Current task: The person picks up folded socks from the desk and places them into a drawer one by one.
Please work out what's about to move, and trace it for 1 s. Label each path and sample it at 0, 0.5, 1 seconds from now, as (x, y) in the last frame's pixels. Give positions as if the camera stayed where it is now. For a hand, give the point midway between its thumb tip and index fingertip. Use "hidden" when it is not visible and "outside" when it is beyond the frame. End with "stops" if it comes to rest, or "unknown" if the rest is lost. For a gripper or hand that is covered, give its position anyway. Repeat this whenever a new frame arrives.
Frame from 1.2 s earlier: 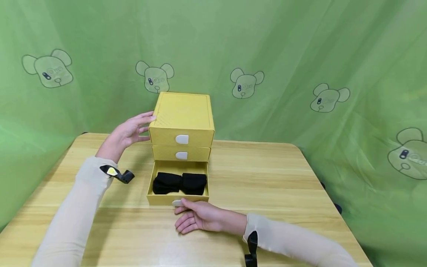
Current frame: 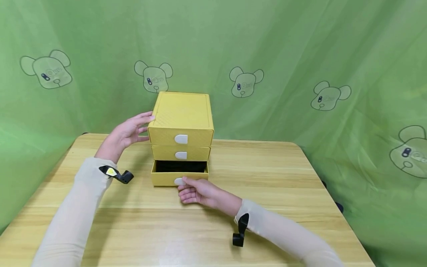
yellow drawer with white tab: (179, 175) (180, 171) (181, 167)
right hand: (191, 183) (192, 176) (192, 170)

